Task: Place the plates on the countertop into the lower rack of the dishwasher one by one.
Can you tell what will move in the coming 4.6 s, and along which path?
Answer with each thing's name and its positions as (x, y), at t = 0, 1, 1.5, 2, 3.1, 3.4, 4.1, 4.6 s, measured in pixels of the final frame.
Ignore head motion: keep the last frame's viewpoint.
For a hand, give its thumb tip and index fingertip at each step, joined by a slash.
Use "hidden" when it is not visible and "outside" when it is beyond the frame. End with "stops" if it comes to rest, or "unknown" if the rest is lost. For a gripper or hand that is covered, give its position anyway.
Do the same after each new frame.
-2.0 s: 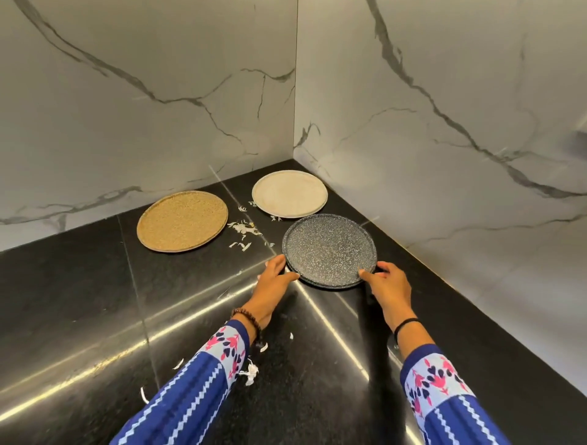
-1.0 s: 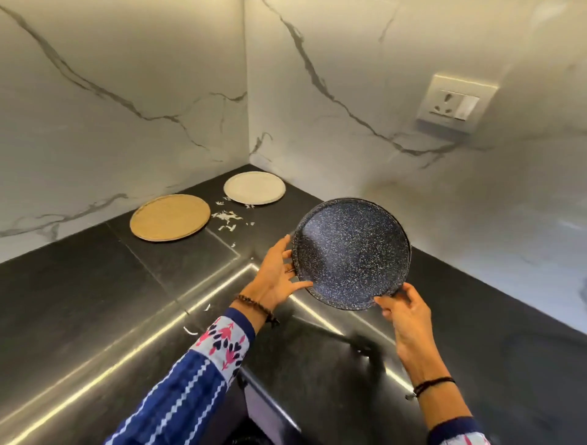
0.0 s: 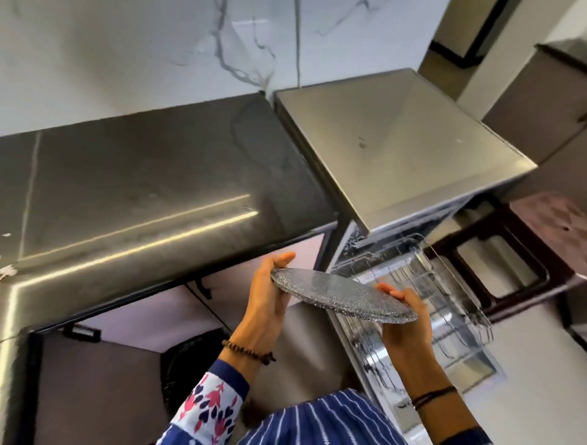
dark grey speckled plate: (343, 295) (435, 338) (415, 339) (421, 335) (432, 334) (432, 334) hidden hidden
left hand: (280, 260)/(297, 257) (411, 312)/(415, 309) (402, 315)/(405, 310) (408, 310)/(412, 309) (422, 276)/(425, 276) (380, 256)/(385, 255) (135, 237)/(147, 230) outside
right hand: (390, 294)/(385, 293) (460, 352)/(457, 355) (437, 357)/(435, 361) (440, 357)/(437, 357) (426, 277)/(423, 280) (384, 259)/(381, 265) (148, 232)/(148, 238) outside

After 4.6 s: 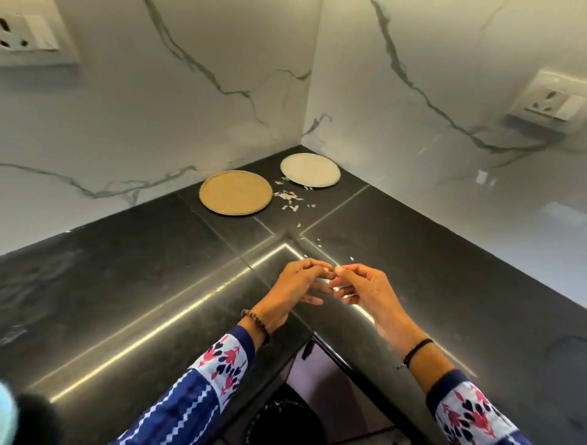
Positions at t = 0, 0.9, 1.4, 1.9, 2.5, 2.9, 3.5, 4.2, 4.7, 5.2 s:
tan speckled plate: (236, 193) (238, 186) (238, 184) (289, 187) (405, 252) (522, 391) outside hidden outside outside
left hand: (326, 268)/(335, 269) (220, 204)/(207, 205) (223, 209)/(211, 205) (252, 211)/(250, 201) (340, 237)/(345, 246) (435, 320)/(438, 332) outside outside outside outside
right hand: (338, 272)/(333, 275) (265, 203)/(270, 206) (266, 206)/(271, 211) (313, 226)/(318, 213) (473, 282)/(422, 288) outside outside unknown

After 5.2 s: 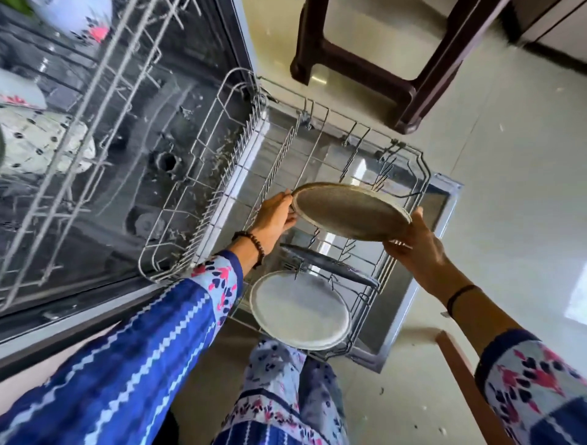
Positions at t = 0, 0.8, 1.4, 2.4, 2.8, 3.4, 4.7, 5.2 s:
tan speckled plate: (351, 212) (346, 226) stops
left hand: (293, 198)/(299, 199) (301, 203)/(305, 210) (262, 306)/(266, 289) unknown
right hand: (416, 208)/(392, 223) (393, 211)/(387, 223) (252, 302)/(263, 297) unknown

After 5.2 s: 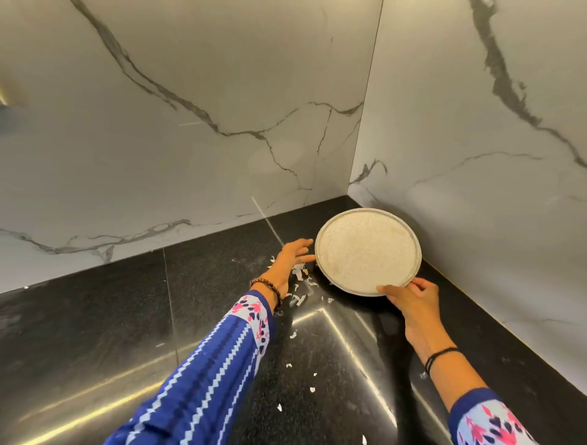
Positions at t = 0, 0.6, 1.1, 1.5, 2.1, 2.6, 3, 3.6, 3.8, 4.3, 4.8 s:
cream plate: (368, 251) (406, 320) outside hidden hidden hidden hidden hidden hidden hidden hidden
left hand: (307, 241)/(315, 245) (315, 312)/(327, 326) outside unknown
right hand: (378, 290)/(404, 280) (422, 423)/(454, 386) outside unknown

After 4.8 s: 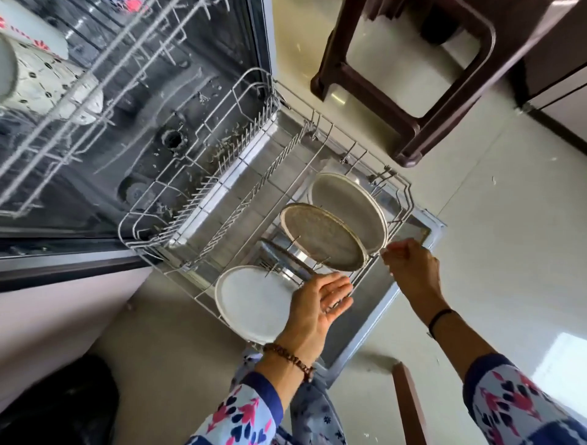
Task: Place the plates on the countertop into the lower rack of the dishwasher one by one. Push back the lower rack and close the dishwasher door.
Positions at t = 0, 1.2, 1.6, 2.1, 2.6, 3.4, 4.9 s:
lower wire dishwasher rack: (268, 216) (231, 191) (209, 166) (187, 141) (167, 131) (165, 147) (165, 147)
steel dishwasher door: (298, 243) (298, 243) (298, 243) (298, 243) (298, 243) (298, 243) (311, 237)
left hand: (338, 281)/(348, 279) (307, 265)/(309, 255) (259, 231)/(260, 222) (208, 192)/(214, 184) (175, 162)/(176, 159) (243, 214)/(252, 214) (374, 333)/(372, 302)
right hand: (385, 251)/(386, 249) (329, 235)/(326, 234) (284, 196)/(283, 195) (238, 167)/(232, 161) (202, 139)/(193, 139) (255, 213)/(251, 209) (378, 311)/(380, 319)

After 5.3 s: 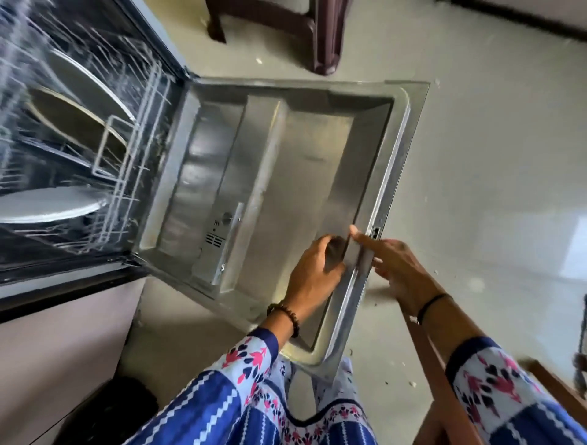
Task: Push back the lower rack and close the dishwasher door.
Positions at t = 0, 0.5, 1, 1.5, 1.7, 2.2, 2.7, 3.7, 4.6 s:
steel dishwasher door: (280, 211) (180, 198) outside hidden hidden outside outside hidden hidden
left hand: (345, 263)/(340, 238) (211, 237)/(218, 218) outside outside unknown
right hand: (351, 231)/(353, 253) (253, 163)/(258, 187) outside outside outside outside outside unknown

